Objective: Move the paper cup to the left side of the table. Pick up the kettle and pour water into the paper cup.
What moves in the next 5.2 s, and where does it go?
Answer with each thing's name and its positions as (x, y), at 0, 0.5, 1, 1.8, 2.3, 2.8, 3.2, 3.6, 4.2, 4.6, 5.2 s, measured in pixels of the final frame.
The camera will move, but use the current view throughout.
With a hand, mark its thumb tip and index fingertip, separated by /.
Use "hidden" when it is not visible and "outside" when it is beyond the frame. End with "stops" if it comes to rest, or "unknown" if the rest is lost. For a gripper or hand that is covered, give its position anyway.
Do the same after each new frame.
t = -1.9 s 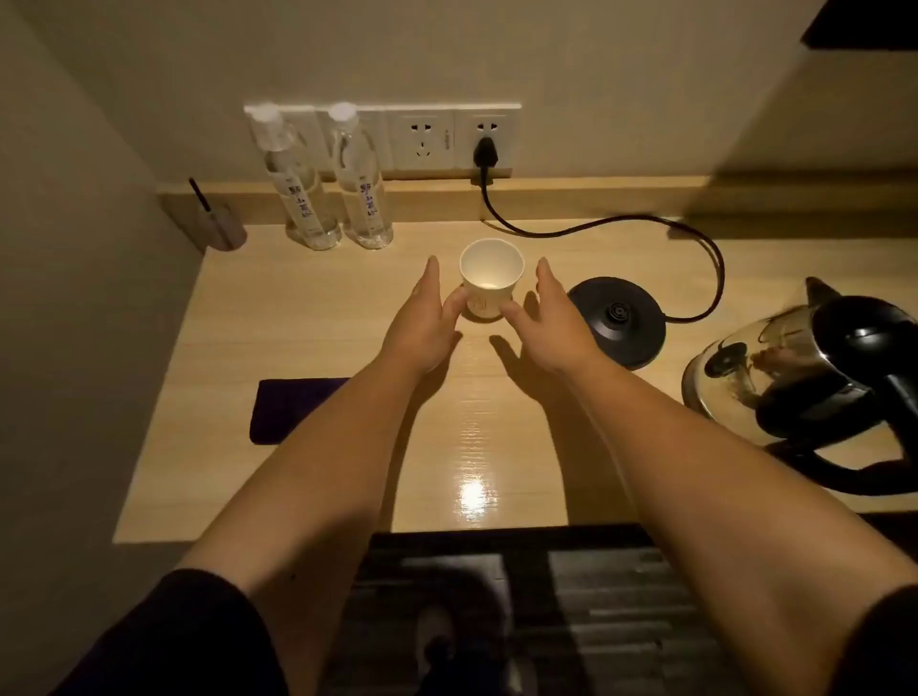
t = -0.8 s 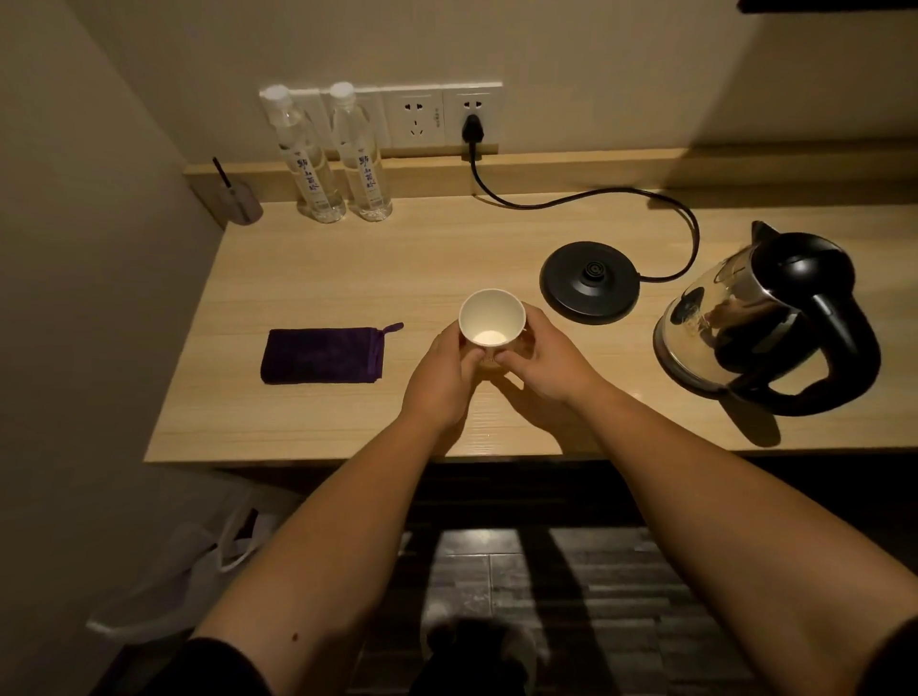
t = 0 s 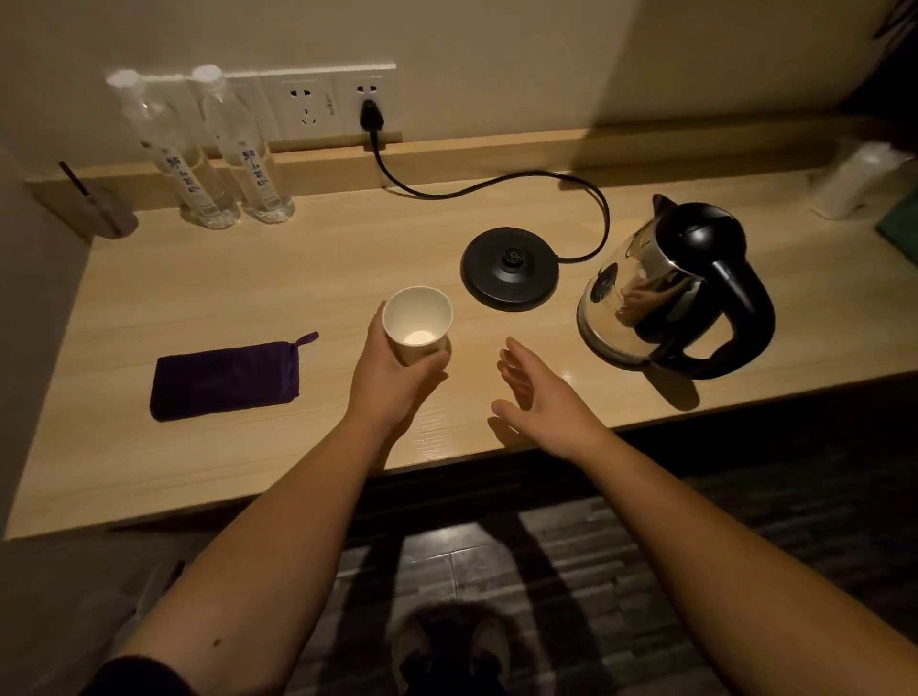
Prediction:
white paper cup: (417, 324) (421, 325) (419, 326) (429, 327) stops
steel electric kettle with black handle: (667, 290) (667, 290) (661, 288) (543, 317) (553, 297) (573, 288) (569, 281) (569, 272) (571, 266) stops
left hand: (448, 360)/(394, 304) (449, 361)/(405, 312) (447, 359)/(402, 315) (448, 360)/(410, 318) stops
right hand: (489, 403)/(506, 336) (729, 317)/(797, 265) (713, 305)/(735, 294) (545, 291)/(544, 251) (523, 266)/(521, 222) (530, 258)/(520, 215) (525, 253)/(509, 209) (523, 248)/(502, 203) (515, 242)/(494, 198) stops

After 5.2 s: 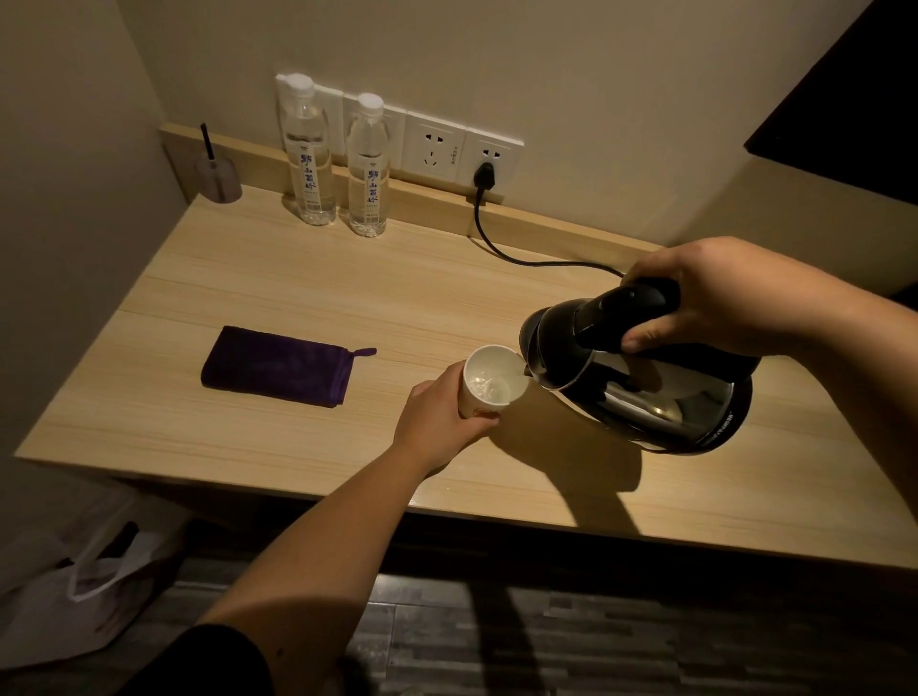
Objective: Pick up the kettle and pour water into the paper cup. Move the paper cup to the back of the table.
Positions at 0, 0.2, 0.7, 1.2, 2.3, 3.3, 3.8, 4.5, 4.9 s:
white paper cup: (493, 380) (494, 381) (492, 381) (489, 380) (488, 361) (448, 236) stops
steel electric kettle with black handle: (640, 369) (620, 383) (643, 400) (702, 418) (689, 415) stops
left hand: (497, 417)/(472, 362) (498, 416)/(472, 361) (506, 418)/(476, 364) (504, 418)/(473, 365) (481, 384)/(476, 334) (445, 262)/(436, 227) (444, 262)/(432, 226) (493, 440)/(478, 393) (493, 439)/(476, 391)
right hand: (621, 338)/(611, 294) (642, 354)/(639, 307) (721, 406)/(743, 379) (777, 444)/(795, 439) (482, 393)/(498, 345) (448, 263)/(457, 221) (460, 275)/(480, 232) (558, 460)/(560, 433) (780, 467)/(825, 436)

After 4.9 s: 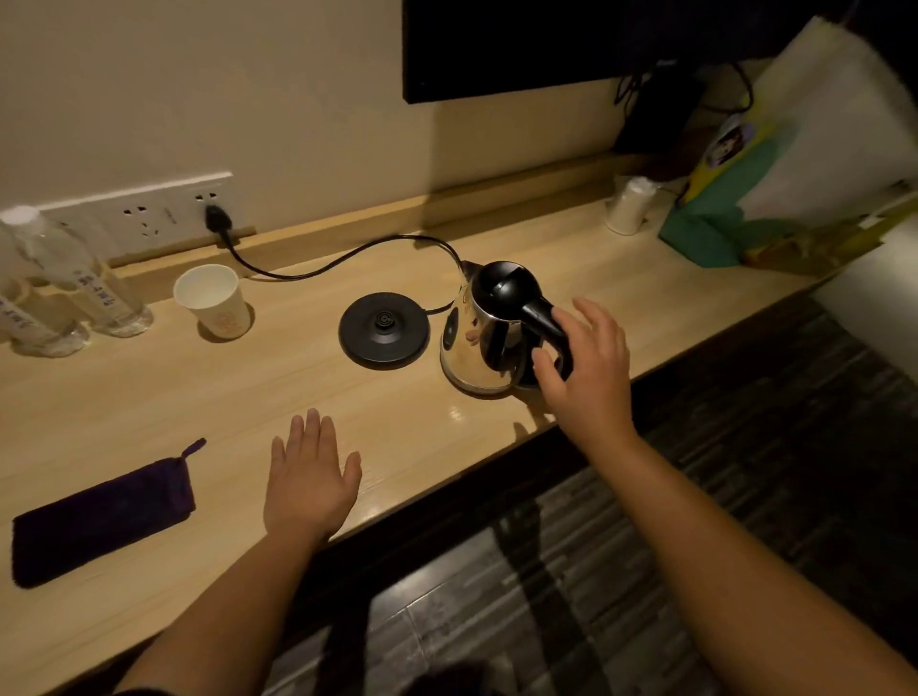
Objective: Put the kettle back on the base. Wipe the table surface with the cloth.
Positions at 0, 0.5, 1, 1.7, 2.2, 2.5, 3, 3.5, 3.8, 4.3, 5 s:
steel electric kettle with black handle: (495, 330) (492, 331) (491, 326) (420, 280) (395, 288) (393, 296) (394, 295) (402, 305) stops
left hand: (353, 449)/(322, 417) (352, 451)/(322, 419) (352, 449)/(323, 416) (352, 449)/(322, 413) (351, 450)/(321, 413) (351, 450)/(321, 413) (351, 449)/(320, 412) (325, 422)/(293, 396) (221, 445)/(154, 415) (6, 551)/outside outside
right hand: (537, 352)/(554, 312) (534, 341)/(551, 318) (524, 331)/(542, 315) (446, 280)/(463, 264) (417, 282)/(431, 267) (412, 289)/(427, 273) (411, 290)/(425, 272) (388, 283)/(410, 222) (281, 383)/(288, 307) (122, 499)/(130, 417) (9, 590)/(9, 530)

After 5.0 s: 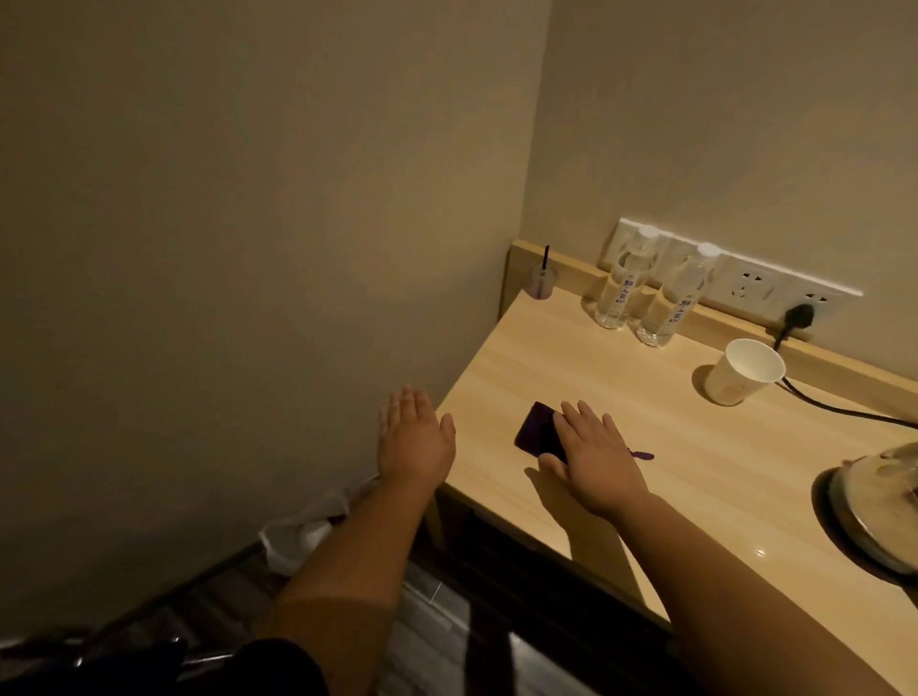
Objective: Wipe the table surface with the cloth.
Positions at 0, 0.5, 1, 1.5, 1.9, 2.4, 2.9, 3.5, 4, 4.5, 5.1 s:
purple cloth: (552, 435) (564, 450) (549, 496) (529, 321) (512, 424) (551, 571) (575, 315) (610, 538) (688, 470) (645, 379) (719, 672)
left hand: (446, 413)/(413, 385) (446, 405)/(428, 420) (444, 401)/(428, 418) (439, 411)/(434, 440) (441, 403)/(434, 423) (440, 404)/(433, 420) (441, 403)/(428, 422) (444, 400)/(434, 423) (443, 400)/(433, 427) (438, 403)/(425, 420) (454, 408)/(424, 410)
right hand: (541, 449)/(552, 413) (532, 468)/(545, 420) (552, 486)/(542, 458) (514, 326)/(514, 308) (494, 448)/(486, 414) (555, 525)/(532, 525) (582, 330)/(575, 308) (594, 564)/(578, 521) (711, 440)/(688, 431) (632, 395)/(629, 366) outside/(667, 649)

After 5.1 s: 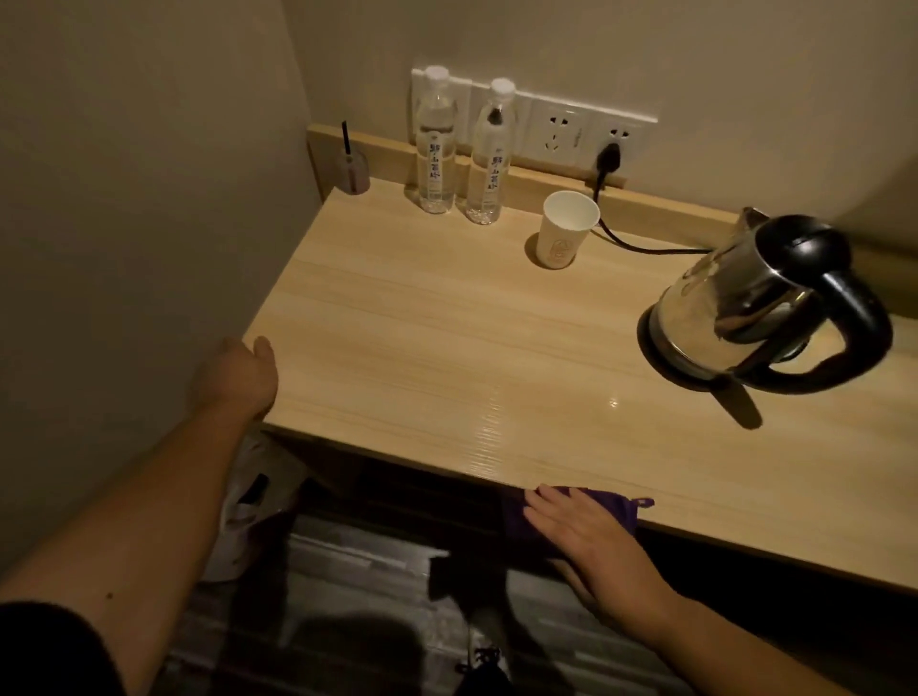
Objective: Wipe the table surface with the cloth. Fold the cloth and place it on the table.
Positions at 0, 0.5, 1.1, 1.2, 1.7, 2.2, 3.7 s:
purple cloth: (567, 517) (649, 305) (601, 384) (619, 445) (586, 540) (582, 454) (385, 328)
left hand: (259, 336)/(229, 349) (310, 343)/(271, 327) (306, 344)/(270, 327) (307, 345)/(269, 327) (307, 347)/(272, 329) (530, 371)/(514, 302) (320, 353)/(354, 318)
right hand: (536, 558)/(516, 513) (650, 280)/(636, 282) (585, 411)/(575, 371) (597, 480)/(582, 430) (598, 559)/(574, 517) (557, 420)/(544, 402) (401, 364)/(423, 361)

